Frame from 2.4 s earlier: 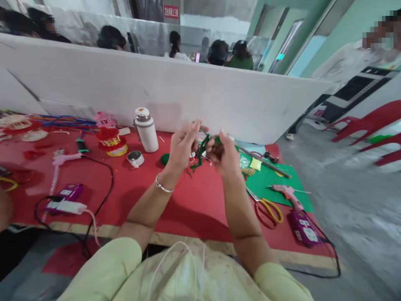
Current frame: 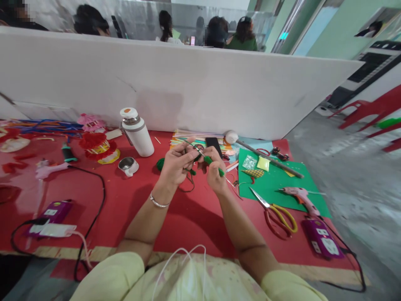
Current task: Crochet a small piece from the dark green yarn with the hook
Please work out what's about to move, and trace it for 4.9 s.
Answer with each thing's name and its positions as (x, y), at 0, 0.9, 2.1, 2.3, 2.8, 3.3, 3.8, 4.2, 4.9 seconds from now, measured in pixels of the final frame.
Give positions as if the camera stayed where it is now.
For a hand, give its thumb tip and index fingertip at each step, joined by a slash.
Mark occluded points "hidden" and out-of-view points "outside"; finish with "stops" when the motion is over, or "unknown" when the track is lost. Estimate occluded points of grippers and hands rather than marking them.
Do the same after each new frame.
green-handled crochet hook: (213, 166) (225, 170) (222, 164) (215, 166) (217, 160) (222, 164) (224, 165) (224, 166) (216, 173)
dark green crocheted yarn strip: (194, 165) (190, 170) (196, 167) (198, 157) (197, 169) (199, 171) (200, 171) (200, 169) (198, 157)
left hand: (200, 153)/(196, 137) (193, 159)/(197, 148) (199, 158)/(197, 153) (200, 157)/(198, 151) (197, 168)/(199, 160) (195, 169)/(200, 161) (194, 169)/(199, 161) (194, 168)/(199, 162) (197, 155)/(195, 150)
right hand: (216, 163)/(199, 165) (210, 176)/(202, 164) (210, 152)/(202, 165) (209, 157)/(200, 163) (214, 149)/(207, 165) (212, 157)/(206, 170) (212, 157)/(204, 169) (212, 157)/(204, 170) (203, 161)/(198, 164)

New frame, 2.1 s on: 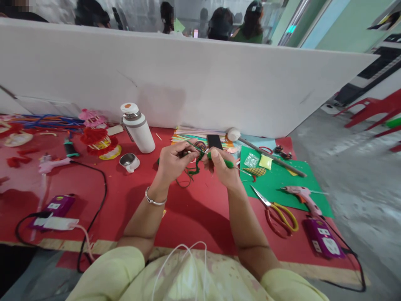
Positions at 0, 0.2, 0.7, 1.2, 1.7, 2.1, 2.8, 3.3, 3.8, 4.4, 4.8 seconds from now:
green-handled crochet hook: (223, 161) (217, 164) (218, 157) (224, 162) (226, 163) (226, 163) (217, 171) (210, 169) (225, 172) (218, 163) (216, 160)
dark green crocheted yarn strip: (197, 164) (199, 154) (198, 166) (200, 169) (201, 168) (201, 167) (200, 154) (199, 153) (197, 160) (195, 174) (195, 166)
left hand: (200, 155)/(198, 150) (201, 154)/(199, 148) (198, 165)/(200, 157) (196, 167)/(201, 158) (195, 166)/(200, 159) (195, 165)/(200, 159) (198, 152)/(196, 147) (196, 155)/(198, 149) (195, 161)/(197, 155) (201, 160)/(202, 156) (201, 152)/(199, 145)
right hand: (211, 149)/(203, 162) (210, 154)/(201, 161) (216, 146)/(208, 163) (213, 154)/(207, 168) (214, 155)/(205, 167) (213, 155)/(205, 168) (204, 159)/(199, 161) (197, 169)/(196, 157) (207, 168)/(200, 164) (213, 154)/(201, 164) (214, 150)/(199, 159)

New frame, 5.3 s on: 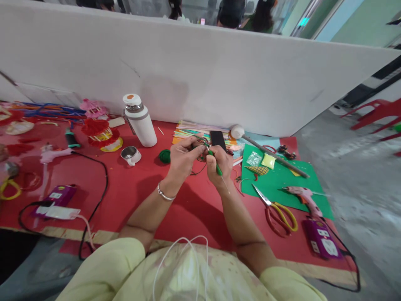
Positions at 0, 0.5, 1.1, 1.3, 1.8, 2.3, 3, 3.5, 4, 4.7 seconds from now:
green-handled crochet hook: (216, 164) (225, 162) (231, 167) (234, 168) (226, 156) (219, 163) (220, 164) (224, 159) (224, 154) (223, 153)
dark green crocheted yarn strip: (205, 150) (201, 162) (196, 163) (197, 168) (205, 165) (197, 164) (202, 162) stops
left hand: (207, 146)/(203, 140) (201, 151)/(204, 142) (197, 156)/(200, 149) (197, 158)/(201, 152) (205, 153)/(206, 147) (204, 151)/(202, 149) (205, 145)/(202, 140) (203, 151)/(206, 144) (204, 150)/(207, 145) (209, 146)/(206, 142)
right hand: (208, 156)/(204, 156) (216, 170)/(205, 155) (212, 162)/(206, 161) (214, 162)/(207, 164) (221, 145)/(209, 160) (214, 153)/(202, 160) (215, 153)/(204, 153) (222, 162)/(206, 155) (231, 148)/(208, 154) (227, 142)/(206, 152)

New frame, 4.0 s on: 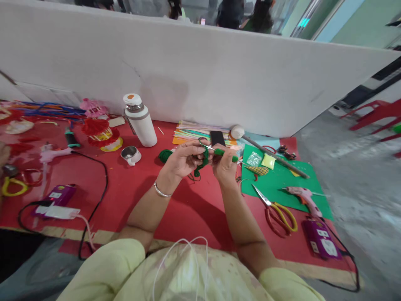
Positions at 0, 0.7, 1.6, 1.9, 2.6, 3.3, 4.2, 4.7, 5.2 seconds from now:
green-handled crochet hook: (225, 155) (223, 154) (233, 163) (229, 159) (221, 153) (230, 157) (245, 167) (226, 158) (226, 159)
dark green crocheted yarn strip: (204, 161) (203, 162) (198, 166) (205, 165) (202, 157) (201, 164) (201, 174) (204, 168) (201, 171)
left hand: (205, 150)/(207, 145) (209, 146)/(206, 142) (202, 155)/(204, 149) (208, 150)/(206, 143) (205, 145)/(203, 141) (203, 152)/(204, 148) (203, 168)/(208, 166) (205, 156)/(209, 156) (208, 153)/(208, 158)
right hand: (231, 148)/(208, 154) (228, 142)/(207, 152) (216, 161)/(211, 158) (223, 150)/(210, 154) (225, 140)/(207, 151) (221, 155)/(211, 157) (225, 173)/(220, 172) (224, 146)/(214, 163) (211, 156)/(208, 158)

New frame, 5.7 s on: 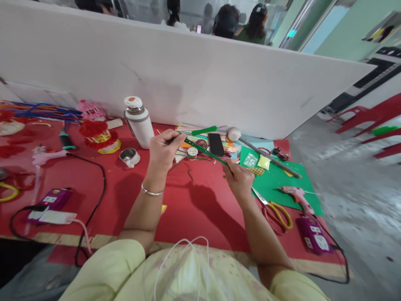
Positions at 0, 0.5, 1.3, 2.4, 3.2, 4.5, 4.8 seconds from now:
green-handled crochet hook: (203, 130) (225, 154) (229, 154) (226, 153) (229, 156) (230, 160) (224, 167)
dark green crocheted yarn strip: (204, 151) (198, 168) (209, 161) (202, 161) (207, 167) (207, 165) (207, 163)
left hand: (186, 134)/(181, 142) (209, 151)/(203, 158) (203, 139)/(206, 147) (210, 155)/(211, 143) (208, 160)/(210, 151) (204, 158)/(204, 151) (205, 151)/(202, 144)
right hand: (224, 165)/(223, 161) (217, 168)/(219, 157) (225, 142)/(214, 155) (230, 145)/(215, 154) (221, 147)/(216, 160) (217, 151)/(215, 165) (208, 156)/(210, 164)

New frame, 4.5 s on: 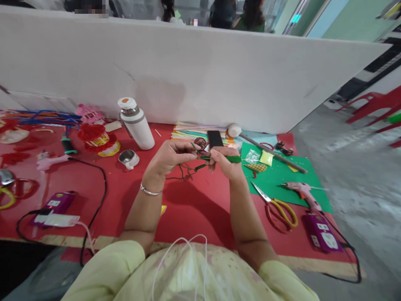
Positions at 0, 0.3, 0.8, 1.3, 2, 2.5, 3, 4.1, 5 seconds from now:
green-handled crochet hook: (226, 158) (219, 166) (214, 165) (226, 168) (220, 158) (217, 161) (216, 165) (220, 164) (227, 165)
dark green crocheted yarn strip: (202, 165) (202, 162) (198, 153) (201, 154) (201, 159) (198, 164) (202, 164) (205, 165) (202, 165)
left hand: (199, 158)/(199, 150) (198, 150)/(196, 143) (193, 154)/(196, 148) (195, 154)/(197, 150) (203, 149)/(202, 140) (208, 148)/(204, 140) (208, 150)/(206, 141) (209, 153)/(206, 146) (202, 154)/(202, 148)
right hand: (210, 150)/(210, 165) (202, 155)/(205, 164) (197, 171)/(199, 160) (206, 164)/(202, 162) (214, 146)/(203, 158) (209, 151)/(206, 156) (206, 157)/(206, 155) (202, 163)/(210, 155) (206, 165)/(209, 156)

